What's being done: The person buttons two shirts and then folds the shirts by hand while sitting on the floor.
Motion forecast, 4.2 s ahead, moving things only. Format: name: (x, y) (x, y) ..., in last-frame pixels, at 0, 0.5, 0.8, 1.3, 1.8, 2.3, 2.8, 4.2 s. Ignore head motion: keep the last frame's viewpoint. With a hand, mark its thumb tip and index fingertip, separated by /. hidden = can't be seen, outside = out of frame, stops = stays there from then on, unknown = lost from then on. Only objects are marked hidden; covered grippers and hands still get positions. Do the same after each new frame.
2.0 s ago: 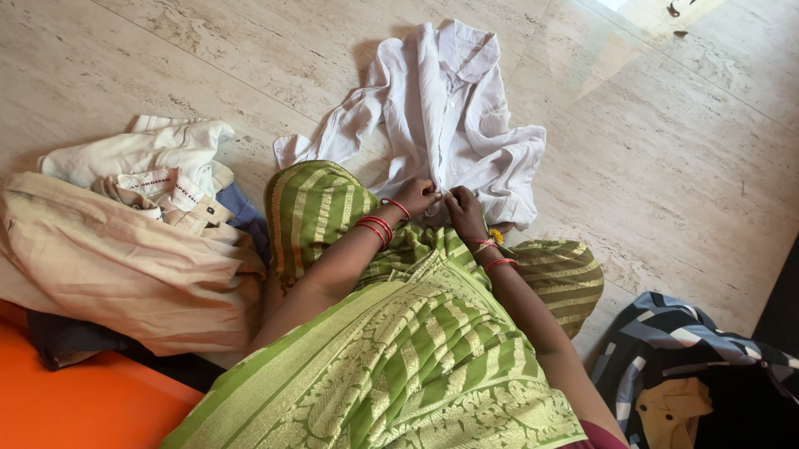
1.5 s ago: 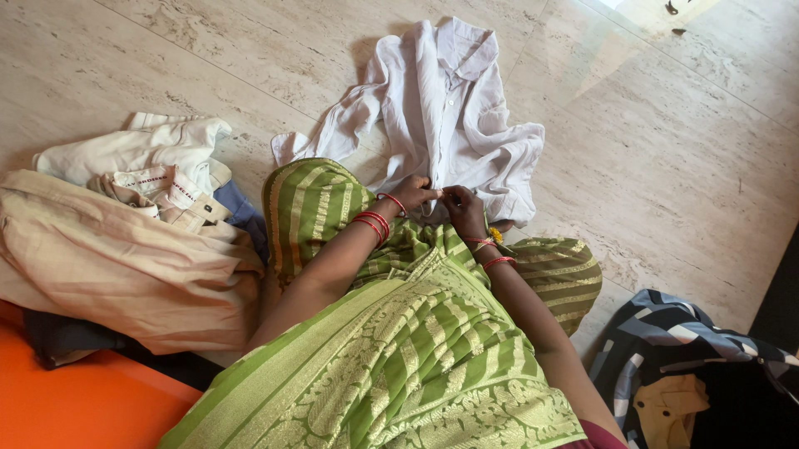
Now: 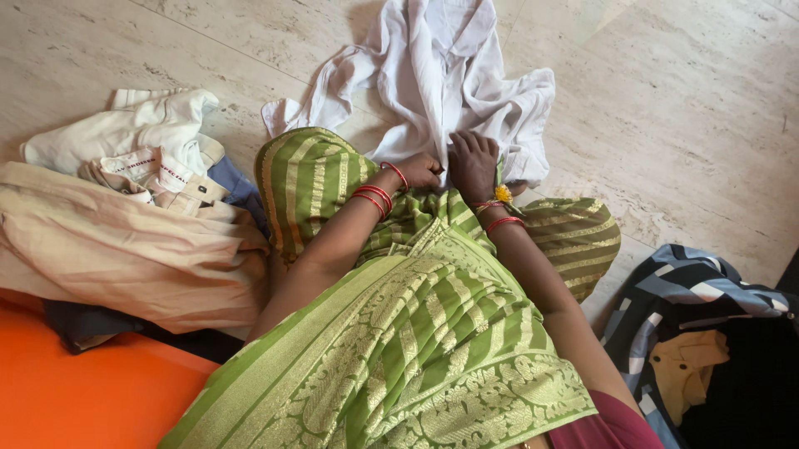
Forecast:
left hand: (438, 185)/(438, 182) (427, 138)/(411, 148) (429, 125)/(426, 134) (440, 136)/(437, 138) stops
right hand: (451, 153)/(453, 134) (454, 145)/(459, 142) (449, 138)/(454, 135) (442, 139)/(441, 137) (446, 136)/(448, 138) (447, 139)/(449, 138) (443, 141)/(443, 139) (450, 133)/(448, 133)

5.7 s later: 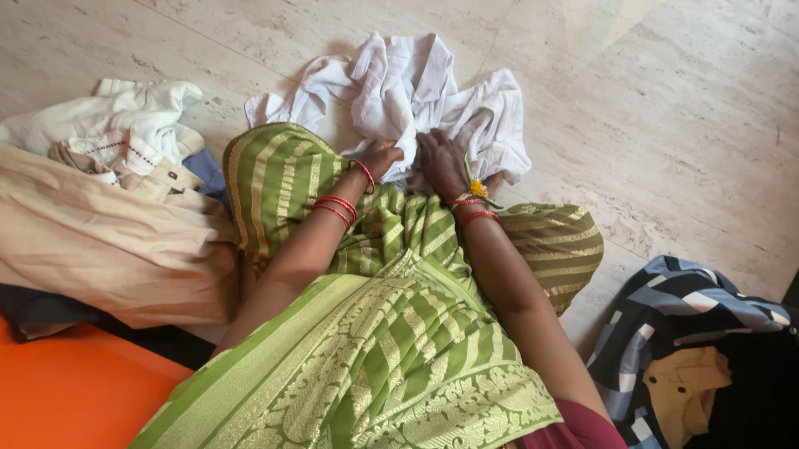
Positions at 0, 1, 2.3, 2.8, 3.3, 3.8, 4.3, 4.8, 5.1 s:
white collared shirt: (409, 110) (412, 109) (415, 114) (415, 113) (416, 113) (417, 114) (416, 113) (395, 96) (411, 122)
left hand: (403, 156)/(410, 159) (407, 132)/(405, 126) (428, 146)/(430, 144) (427, 142)/(429, 146) (429, 145)/(433, 148) (429, 148)/(432, 148) (427, 142)/(425, 147) (394, 315)/(413, 258) outside
right hand: (424, 150)/(418, 133) (437, 141)/(436, 133) (430, 150)/(432, 150) (429, 150)/(433, 147) (430, 151)/(431, 150) (432, 149)/(432, 148) (420, 157)/(427, 141) (438, 153)/(440, 141) (435, 143)/(446, 139)

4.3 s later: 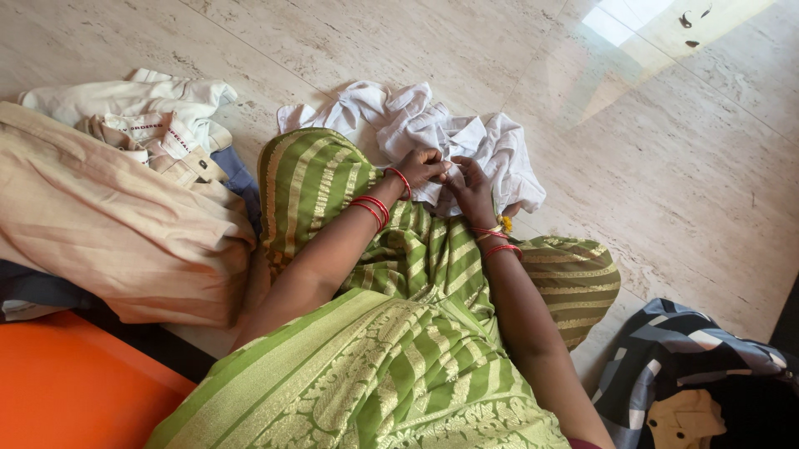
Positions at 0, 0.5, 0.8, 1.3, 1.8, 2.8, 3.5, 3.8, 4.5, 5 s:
white collared shirt: (442, 137) (424, 121) (437, 145) (438, 146) (437, 146) (433, 143) (430, 143) (440, 141) (432, 142) (437, 136)
left hand: (448, 165)/(444, 171) (473, 274)/(497, 222) outside outside outside outside (507, 383)/(560, 378) (483, 228)/(477, 208) (468, 241)/(454, 230) (462, 167)/(458, 170)
right hand: (444, 177)/(450, 163) (457, 177)/(461, 166) (458, 166)/(467, 163) (459, 168)/(467, 166) (457, 169)/(466, 167) (457, 165)/(466, 163) (458, 162)/(468, 160) (512, 146)/(518, 148) (486, 148)/(491, 148) (459, 167)/(463, 163)

